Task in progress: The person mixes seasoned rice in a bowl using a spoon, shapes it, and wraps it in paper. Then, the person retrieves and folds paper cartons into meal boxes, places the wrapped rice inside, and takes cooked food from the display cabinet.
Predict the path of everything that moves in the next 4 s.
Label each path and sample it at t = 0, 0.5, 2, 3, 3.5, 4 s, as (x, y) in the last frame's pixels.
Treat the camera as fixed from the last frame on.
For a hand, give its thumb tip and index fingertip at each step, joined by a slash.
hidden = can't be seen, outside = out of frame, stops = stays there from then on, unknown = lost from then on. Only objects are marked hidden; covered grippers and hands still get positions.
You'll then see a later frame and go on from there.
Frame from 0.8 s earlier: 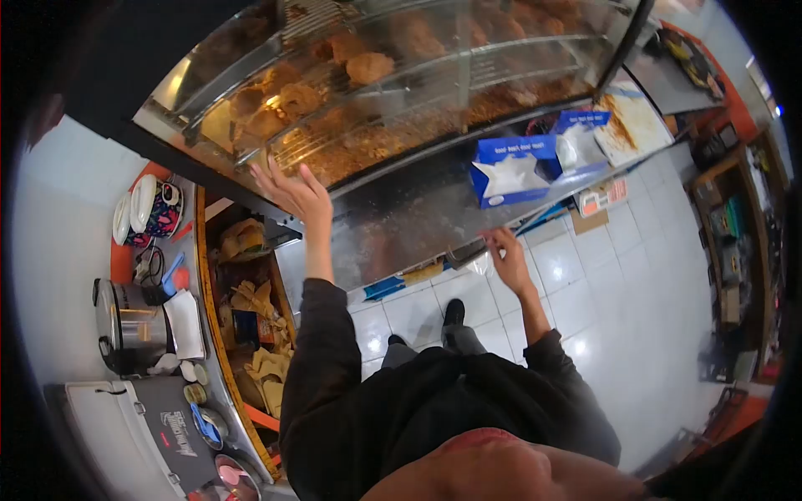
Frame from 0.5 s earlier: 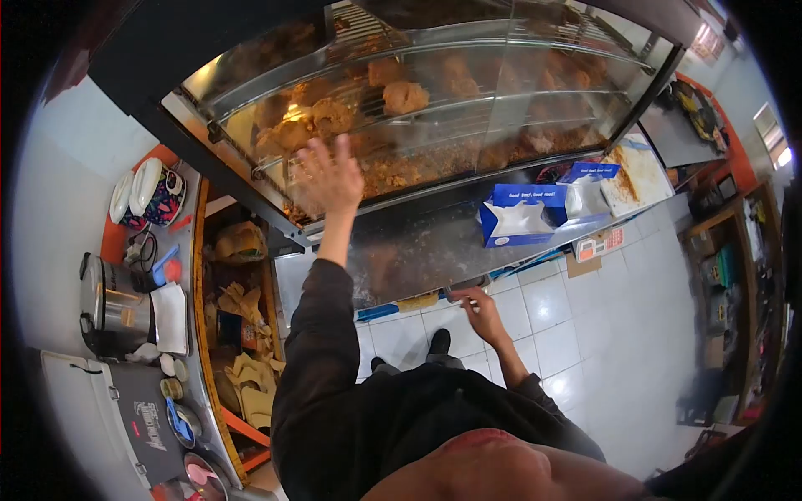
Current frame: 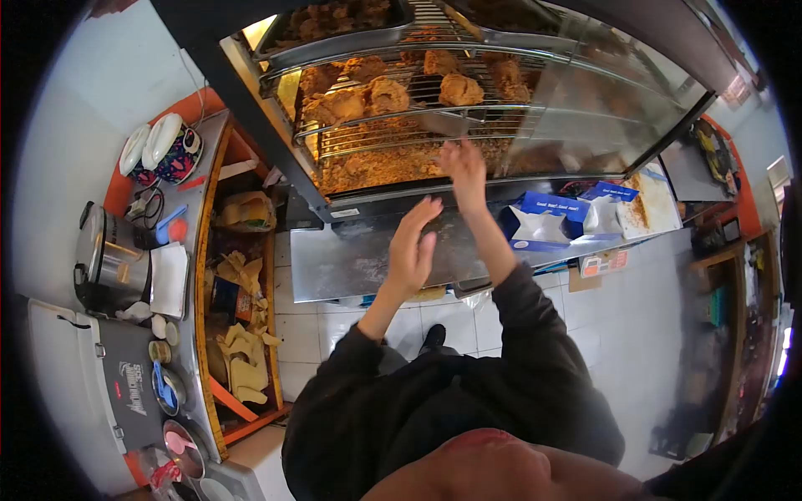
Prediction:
sliding glass cabinet door: (591, 106) (591, 106) (591, 106) (592, 105) (510, 104) (390, 154)
square metal sauce container with ladle: (449, 123) (415, 133) (522, 327) hidden hidden hidden
left hand: (431, 232)/(438, 211) (308, 293)/(324, 291) (369, 252)/(383, 252) (598, 127)/(606, 105) (508, 123)/(509, 91) (319, 344)/(320, 335)
right hand: (450, 156)/(461, 140) (453, 114)/(472, 109) (525, 360)/(535, 359) (567, 263)/(578, 264) (545, 350)/(550, 345) (512, 316)/(508, 308)

